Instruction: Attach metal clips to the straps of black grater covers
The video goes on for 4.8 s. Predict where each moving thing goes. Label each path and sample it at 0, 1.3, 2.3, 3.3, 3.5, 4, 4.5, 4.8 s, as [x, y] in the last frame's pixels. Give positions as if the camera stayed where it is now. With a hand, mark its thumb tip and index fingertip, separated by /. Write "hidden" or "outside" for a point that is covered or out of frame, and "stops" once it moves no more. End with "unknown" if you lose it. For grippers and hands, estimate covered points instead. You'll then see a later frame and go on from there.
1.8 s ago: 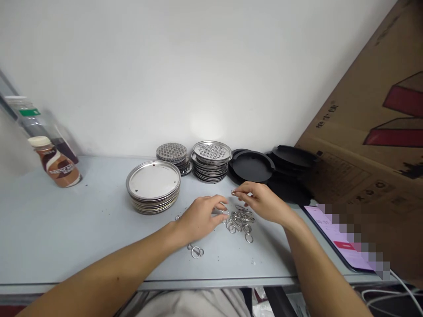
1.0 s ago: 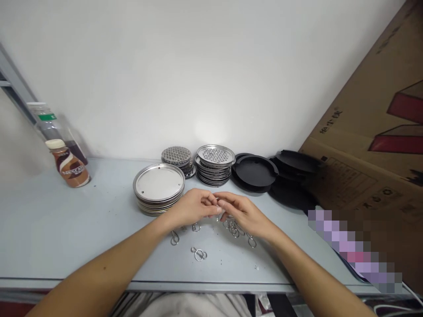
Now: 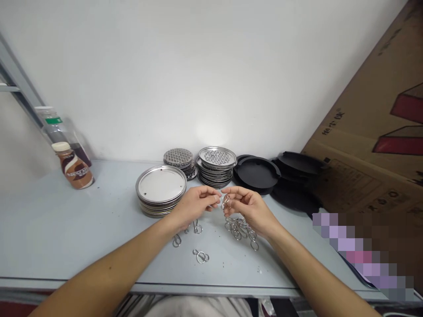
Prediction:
metal ring clip: [225, 201] [221, 200] [223, 193] [221, 195] [219, 199] [225, 197] [240, 208] [242, 220]
left hand: [222, 197]/[225, 199] [222, 195]/[225, 198] [223, 199]/[226, 192] [222, 196]/[224, 193] [226, 202]/[227, 203] [229, 201]/[228, 203] [229, 210]/[231, 213] [224, 228]/[234, 228]
right hand: [226, 201]/[221, 194] [226, 202]/[222, 198] [232, 197]/[226, 194] [225, 197]/[221, 193] [223, 200]/[218, 196] [228, 199]/[222, 196] [245, 205]/[240, 208] [249, 216]/[245, 221]

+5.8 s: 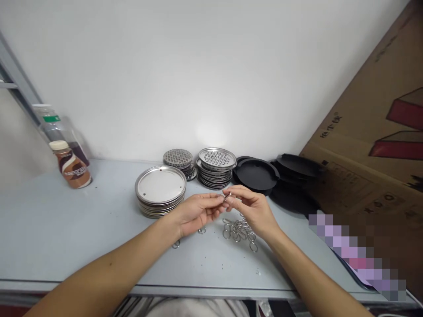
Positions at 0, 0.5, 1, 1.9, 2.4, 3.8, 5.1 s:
metal ring clip: [225, 198] [224, 204] [221, 197] [222, 195] [223, 196] [246, 213] hidden
metal ring clip: [202, 230] [202, 230] [202, 230] [202, 230] [202, 230] hidden [225, 203]
left hand: [227, 200]/[229, 200] [226, 201]/[224, 204] [221, 192]/[219, 194] [221, 196]/[223, 194] [220, 196]/[221, 194] [226, 218]/[235, 218] [226, 209]/[229, 202]
right hand: [228, 200]/[224, 193] [224, 199]/[218, 196] [226, 205]/[223, 196] [229, 201]/[220, 194] [229, 203]/[221, 190] [253, 209]/[245, 212] [230, 197]/[224, 198]

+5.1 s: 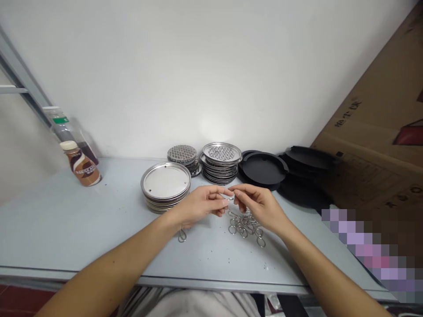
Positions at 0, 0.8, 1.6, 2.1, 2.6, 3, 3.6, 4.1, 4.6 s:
metal ring clip: [230, 197] [231, 202] [232, 196] [231, 197] [232, 194] [227, 193] [226, 193] [248, 210] hidden
metal ring clip: [182, 235] [182, 235] [182, 235] [182, 235] hidden hidden hidden hidden [193, 233]
left hand: [230, 203]/[234, 197] [239, 210]/[235, 204] [230, 195]/[230, 191] [233, 197]/[230, 201] [231, 201]/[234, 204] [227, 200]/[231, 202] [231, 205]/[235, 208] [221, 212]/[233, 209] [195, 227]/[199, 229]
right hand: [235, 192]/[228, 193] [234, 195]/[231, 197] [232, 196]/[225, 186] [233, 199]/[227, 194] [238, 194]/[233, 191] [235, 196]/[225, 189] [235, 199]/[224, 187] [256, 210]/[251, 214] [236, 202]/[232, 206]

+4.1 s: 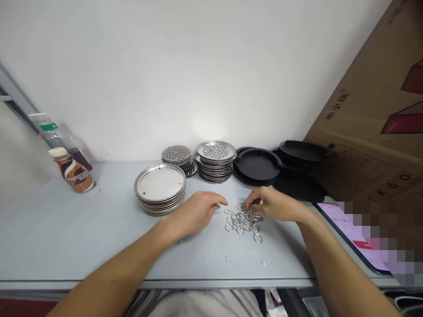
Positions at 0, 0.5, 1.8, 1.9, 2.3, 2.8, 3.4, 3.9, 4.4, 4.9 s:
metal ring clip: hidden [195, 226] [219, 193] [219, 192] [219, 194] [220, 192] [220, 193] [220, 187] [243, 210] hidden
metal ring clip: hidden [190, 234] [204, 236] [204, 236] [204, 236] [204, 236] [204, 236] [204, 236] [205, 238] [218, 226]
left hand: [216, 211]/[228, 208] [191, 228]/[195, 229] [220, 194]/[219, 196] [222, 196]/[219, 199] [220, 197]/[218, 192] [221, 195]/[225, 192] [218, 195]/[226, 193] [218, 194]/[225, 189] [215, 235]/[224, 222] [215, 225]/[217, 225]
right hand: [252, 206]/[247, 211] [232, 200]/[228, 204] [226, 195]/[223, 204] [226, 195]/[222, 195] [229, 195]/[224, 194] [228, 193]/[224, 193] [225, 196]/[220, 201] [226, 190]/[224, 201] [245, 207]/[245, 212] [229, 200]/[229, 206]

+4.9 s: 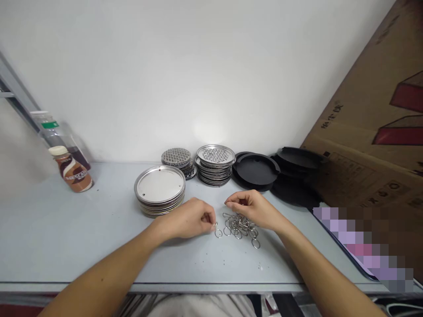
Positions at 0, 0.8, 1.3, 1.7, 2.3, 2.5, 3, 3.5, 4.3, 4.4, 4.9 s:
metal ring clip: [216, 229] [218, 193] [220, 196] [222, 197] [223, 196] [225, 196] [248, 208] hidden hidden hidden hidden
pile of metal ring clips: [241, 227] [241, 227] [241, 227] [241, 227] [241, 227] [241, 227] [241, 227] [241, 227] [257, 229] [257, 229] [246, 229]
left hand: [214, 228]/[215, 229] [218, 196]/[218, 195] [222, 202]/[221, 203] [222, 203]/[227, 207] [220, 200]/[223, 204] [229, 215]/[232, 221] [225, 222]/[229, 226] [232, 264]/[225, 203] [269, 260]/[250, 204] [271, 258]/[253, 206] [191, 170]/[189, 159]
right hand: [228, 203]/[228, 209] [225, 200]/[215, 192] [228, 197]/[219, 192] [230, 200]/[220, 192] [227, 195]/[222, 196] [227, 196]/[225, 200] [254, 208]/[259, 214] [236, 190]/[230, 193] [261, 188]/[245, 194] [259, 190]/[244, 194] [223, 188]/[217, 180]

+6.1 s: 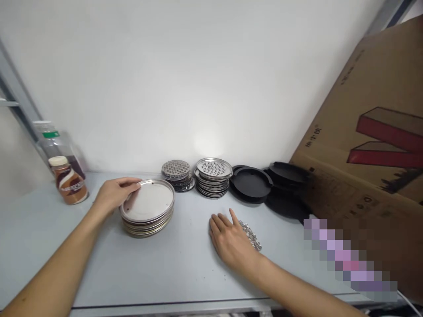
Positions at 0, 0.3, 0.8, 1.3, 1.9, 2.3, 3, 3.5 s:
pile of metal ring clips: [250, 236] [251, 240] [252, 247] stops
round steel plate with three holes: [147, 200] [148, 201] [149, 189] [207, 237] stops
left hand: [142, 185]/[141, 182] [138, 184]/[139, 184] [143, 168]/[145, 169] [192, 214]/[198, 217] [201, 220]/[209, 218] [202, 223]/[217, 218] [201, 224]/[214, 215] [197, 190]/[194, 170]
right hand: [212, 231]/[208, 222] [230, 229]/[230, 236] [225, 202]/[222, 203] [228, 207]/[226, 211] [220, 216]/[216, 216] [220, 215]/[215, 215] [221, 217]/[215, 217] [226, 240]/[216, 205]

